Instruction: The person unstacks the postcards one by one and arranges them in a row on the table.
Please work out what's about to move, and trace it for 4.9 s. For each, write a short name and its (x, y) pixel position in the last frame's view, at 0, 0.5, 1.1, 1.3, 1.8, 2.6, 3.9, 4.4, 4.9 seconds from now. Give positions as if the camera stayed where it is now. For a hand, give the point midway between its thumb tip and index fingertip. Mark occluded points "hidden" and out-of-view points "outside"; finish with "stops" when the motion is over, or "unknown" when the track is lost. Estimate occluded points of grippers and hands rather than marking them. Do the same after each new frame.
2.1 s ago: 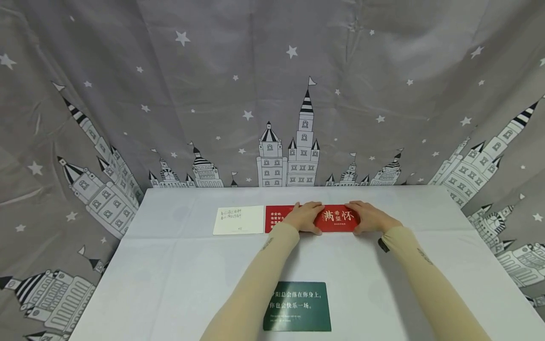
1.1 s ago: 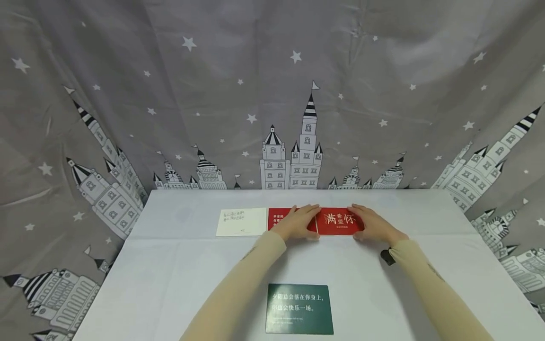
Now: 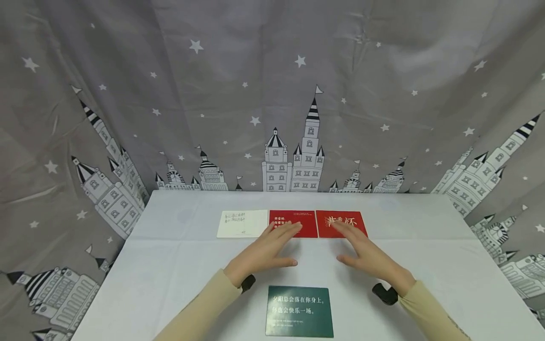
green postcard with horizontal text: (299, 311) (299, 311) (299, 311) (299, 311) (299, 311) (299, 311) (298, 310) (294, 306) (282, 299)
left hand: (289, 243) (279, 253) (271, 276) (270, 287) (273, 307) (273, 313) (270, 312) (263, 308) (251, 301)
right hand: (323, 239) (317, 254) (313, 283) (311, 292) (307, 307) (303, 313) (305, 311) (300, 307) (289, 301)

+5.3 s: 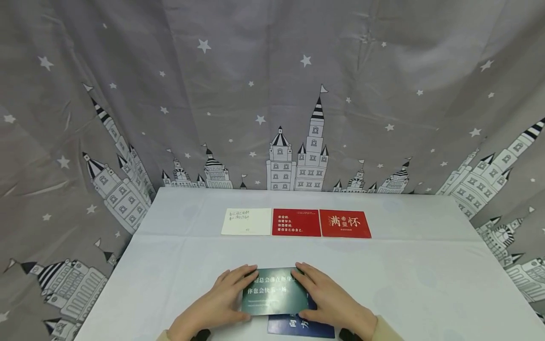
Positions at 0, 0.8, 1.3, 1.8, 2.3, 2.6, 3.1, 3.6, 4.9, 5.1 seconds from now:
green postcard with horizontal text: (273, 291) (248, 281) (232, 277) (220, 271) (211, 267) (207, 262) (204, 259) stops
left hand: (244, 293) (219, 284) (205, 277) (195, 271) (186, 266) (183, 264) (179, 261) (178, 259) (232, 258) (241, 262)
right hand: (284, 291) (258, 280) (243, 275) (232, 270) (223, 266) (219, 262) (215, 260) (214, 259) (260, 254) (274, 255)

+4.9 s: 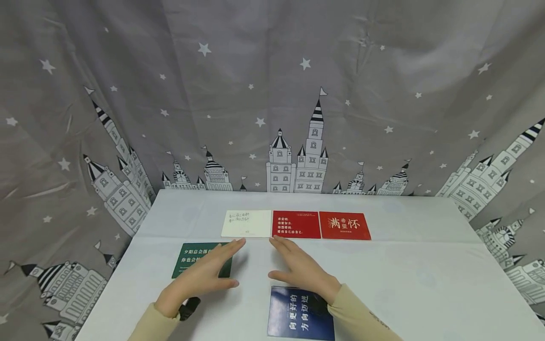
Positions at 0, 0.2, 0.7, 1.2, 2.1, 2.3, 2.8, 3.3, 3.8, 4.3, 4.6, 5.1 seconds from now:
blue postcard: (301, 313) (301, 313) (301, 313) (301, 313) (301, 313) (301, 313) (301, 313) (301, 313) (301, 313) (299, 306) (296, 303) (288, 293)
left hand: (232, 260) (241, 264) (256, 273) (266, 293) (272, 310) (272, 311) (274, 312) (274, 312) (274, 311) (271, 305) (267, 301) (258, 293)
right hand: (260, 256) (274, 256) (297, 266) (304, 281) (307, 307) (306, 311) (305, 315) (305, 313) (305, 313) (305, 308) (302, 305) (297, 293)

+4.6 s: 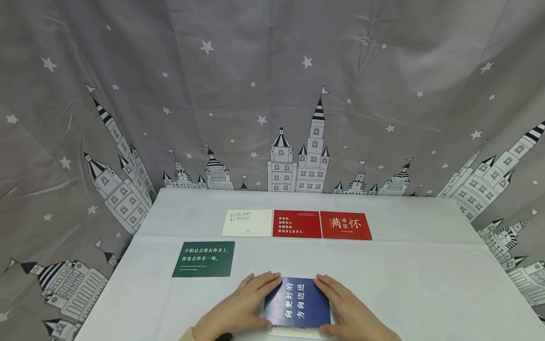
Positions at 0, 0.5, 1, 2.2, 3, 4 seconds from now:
blue postcard: (296, 302) (289, 293) (278, 282) (262, 262) stops
left hand: (267, 300) (259, 292) (249, 282) (236, 262) stops
right hand: (303, 305) (297, 293) (287, 281) (270, 261) stops

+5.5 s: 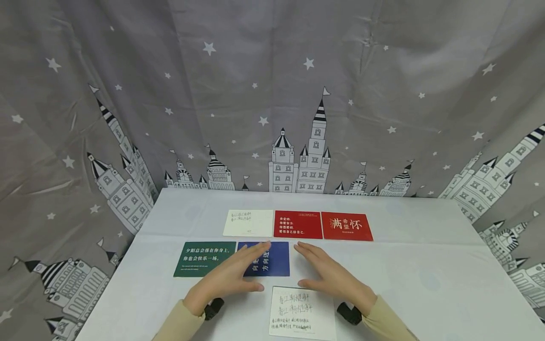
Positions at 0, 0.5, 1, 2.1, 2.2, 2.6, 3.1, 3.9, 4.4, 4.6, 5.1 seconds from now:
white postcard with dense handwriting: (302, 313) (302, 313) (302, 313) (303, 314) (303, 314) (303, 314) (304, 313) (311, 292) (316, 282) (318, 278) (319, 269)
left hand: (257, 265) (264, 283) (267, 298) (273, 311) (273, 310) (274, 312) (276, 311) (281, 290) (286, 280) (288, 276) (290, 267)
right hand: (287, 264) (301, 280) (310, 299) (307, 314) (307, 314) (307, 315) (309, 313) (319, 293) (323, 283) (325, 279) (326, 270)

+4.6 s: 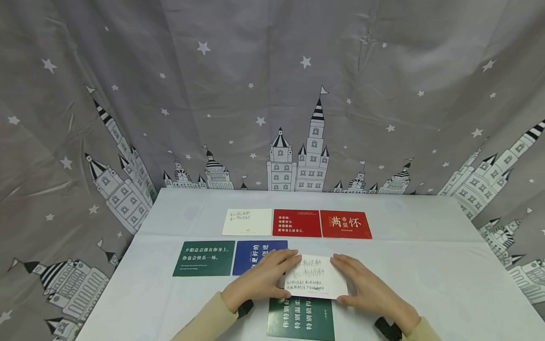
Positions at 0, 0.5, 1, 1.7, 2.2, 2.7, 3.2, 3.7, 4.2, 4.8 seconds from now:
white postcard with dense handwriting: (316, 277) (317, 268) (318, 262) stops
left hand: (286, 275) (288, 266) (288, 260) (288, 257) (288, 258) (288, 259) (283, 256) (275, 255) (268, 271) (269, 301)
right hand: (323, 278) (324, 268) (324, 263) unknown

